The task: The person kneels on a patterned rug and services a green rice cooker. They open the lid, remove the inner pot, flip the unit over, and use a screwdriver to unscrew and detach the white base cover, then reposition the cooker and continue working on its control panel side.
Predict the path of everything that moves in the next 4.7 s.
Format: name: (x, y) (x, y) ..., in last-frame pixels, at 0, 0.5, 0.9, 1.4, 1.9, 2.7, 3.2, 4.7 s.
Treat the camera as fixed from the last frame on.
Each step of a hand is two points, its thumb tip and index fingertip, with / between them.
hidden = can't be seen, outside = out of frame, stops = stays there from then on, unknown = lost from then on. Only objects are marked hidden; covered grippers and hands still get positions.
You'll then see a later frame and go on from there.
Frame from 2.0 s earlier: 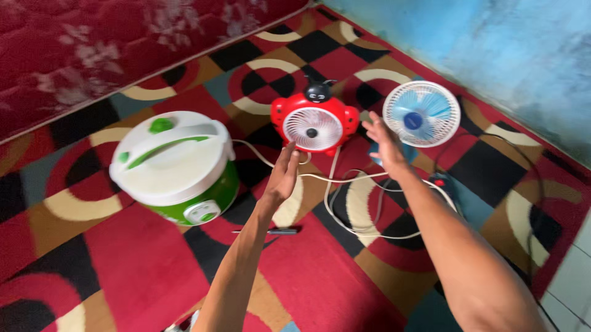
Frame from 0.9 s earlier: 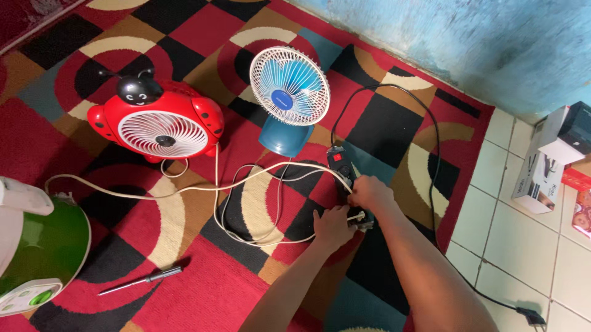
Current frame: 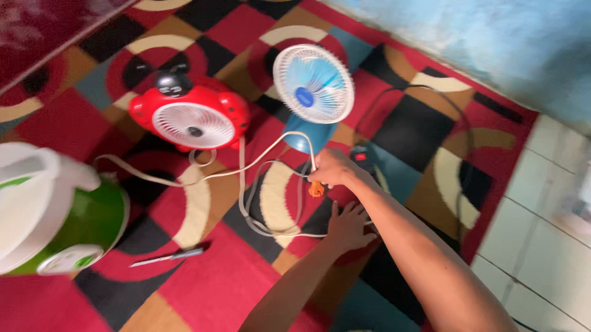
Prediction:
green and white rice cooker: (54, 212) (54, 212) (54, 212) (54, 212) (40, 199) (31, 201) (4, 224) (47, 218)
white power cord with orange plug: (295, 148) (185, 210) (124, 240) outside stops
left hand: (374, 238)/(372, 206) (232, 249)/(236, 238) (41, 286)/(21, 270) outside outside outside outside (47, 270)/(15, 265)
right hand: (311, 180)/(317, 178) (202, 203)/(206, 198) (195, 193)/(204, 197) (168, 238)/(176, 232) (140, 239)/(148, 231) (105, 230)/(106, 213) outside (141, 189)/(145, 170)

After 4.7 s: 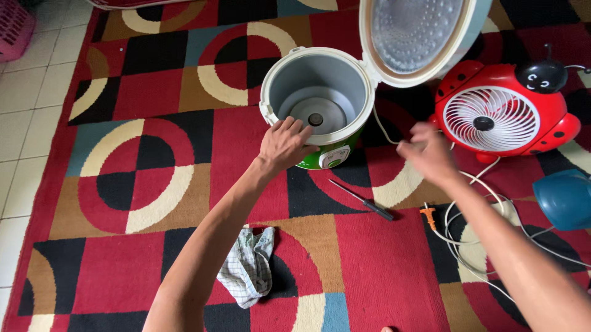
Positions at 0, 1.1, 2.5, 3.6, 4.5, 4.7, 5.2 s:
green and white rice cooker: (318, 109) (326, 127) (291, 139) (290, 139) (319, 135) stops
white power cord with orange plug: (434, 221) (434, 221) (434, 221) (434, 221) (457, 157) (439, 164) (418, 135)
left hand: (315, 151)/(307, 132) (307, 147)/(298, 151) (253, 161)/(256, 167) (249, 161)/(254, 168) (324, 176)/(316, 187) (329, 175)/(321, 186) (277, 152)/(272, 139)
right hand: (400, 143)/(415, 131) (367, 167)/(375, 124) (335, 185)/(347, 145) (334, 189)/(340, 155) (395, 140)/(382, 129) (397, 139)/(384, 130) (381, 116)/(384, 111)

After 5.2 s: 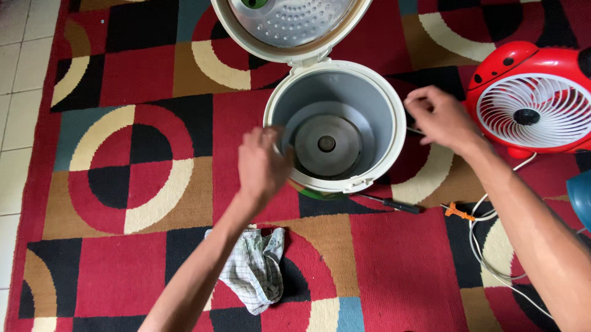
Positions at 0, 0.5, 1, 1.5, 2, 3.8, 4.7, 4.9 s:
green and white rice cooker: (334, 129) (332, 129) (319, 107) (321, 96) (341, 105) (364, 98) (357, 99) (356, 100)
white power cord with orange plug: (466, 215) (466, 215) (466, 215) (466, 215) (466, 215) (442, 166) (440, 171) (442, 172)
left hand: (286, 148)/(281, 132) (276, 130)/(277, 125) (273, 125)/(264, 120) (279, 131)/(264, 133) (281, 138)/(265, 118) (292, 131)/(282, 146) (299, 79)/(295, 89) (306, 69)/(298, 81)
right hand: (408, 105)/(409, 98) (384, 136)/(390, 116) (372, 93)/(368, 64) (297, 158)/(298, 119) (334, 147)/(364, 137) (405, 39)/(408, 50) (395, 37)/(396, 54) (392, 32)/(405, 41)

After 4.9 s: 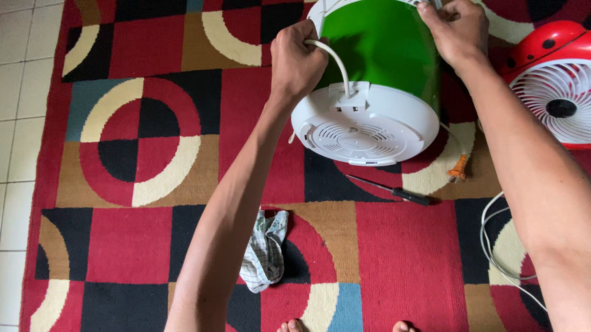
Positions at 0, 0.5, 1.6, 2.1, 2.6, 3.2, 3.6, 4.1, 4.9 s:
green and white rice cooker: (371, 78) (373, 81) (383, 97) (391, 91) (386, 93) (389, 86) (398, 85) (399, 84) (413, 84)
left hand: (319, 42)/(310, 55) (305, 85)/(271, 64) (339, 161)/(313, 129) (344, 153)/(314, 114) (334, 108)/(329, 102) (350, 117)/(343, 120) (368, 120)/(362, 120) (367, 120)/(362, 121) (390, 102)/(387, 102)
right hand: (419, 2)/(433, 13) (423, 14)/(441, 28) (448, 66)/(462, 52) (452, 110)/(472, 79) (451, 130)/(458, 119) (475, 99)/(461, 95) (495, 92)/(456, 103) (497, 90)/(459, 102) (406, 193)/(413, 176)

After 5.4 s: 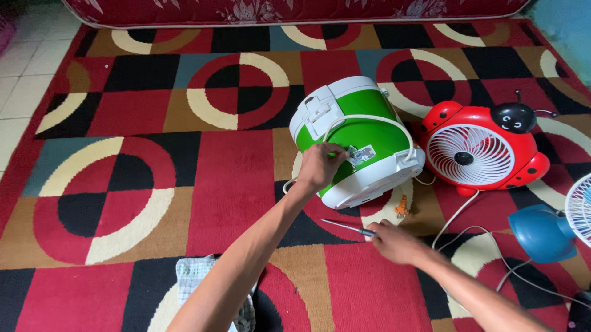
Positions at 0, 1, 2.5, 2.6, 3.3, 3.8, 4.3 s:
green and white rice cooker: (356, 142) (365, 139) (369, 136) (370, 137) (366, 134) stops
black-handled screwdriver: (360, 231) (450, 133) (453, 133) (455, 126) (428, 123) (426, 128) (421, 132)
left hand: (345, 155)/(344, 153) (367, 153)/(367, 148) (381, 151)/(382, 137) (387, 155)/(392, 126) (381, 162)/(387, 139) stops
right hand: (373, 240)/(369, 232) (449, 119)/(452, 114) (466, 117)/(469, 130) (464, 112)/(484, 131) (442, 138)/(451, 131) (435, 131)/(458, 130) (433, 137)/(453, 124)

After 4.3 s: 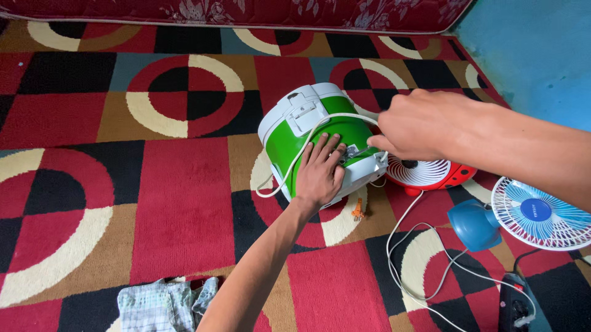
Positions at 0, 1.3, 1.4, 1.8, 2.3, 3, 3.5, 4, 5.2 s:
green and white rice cooker: (321, 143) (322, 145) (322, 147) (325, 149) (332, 149) (332, 149) (346, 145) (338, 145) (310, 176)
black-handled screwdriver: (371, 148) (403, 157) (412, 162) (442, 191) (441, 198) (430, 222) (373, 253) (354, 263) (354, 263)
left hand: (339, 167)/(343, 145) (348, 165)/(348, 151) (348, 162)/(348, 151) (335, 141)/(329, 137) (271, 200)/(268, 197) (262, 252)/(259, 244) (317, 181)/(304, 165) (297, 175)/(288, 172) (275, 162)/(253, 148)
right hand: (382, 146)/(398, 135) (412, 162)/(400, 145) (418, 168)/(407, 148) (444, 198)/(443, 181) (439, 207)/(441, 193) (435, 231)/(431, 221) (383, 264)/(377, 258) (371, 215)/(387, 196) (337, 204)/(359, 182)

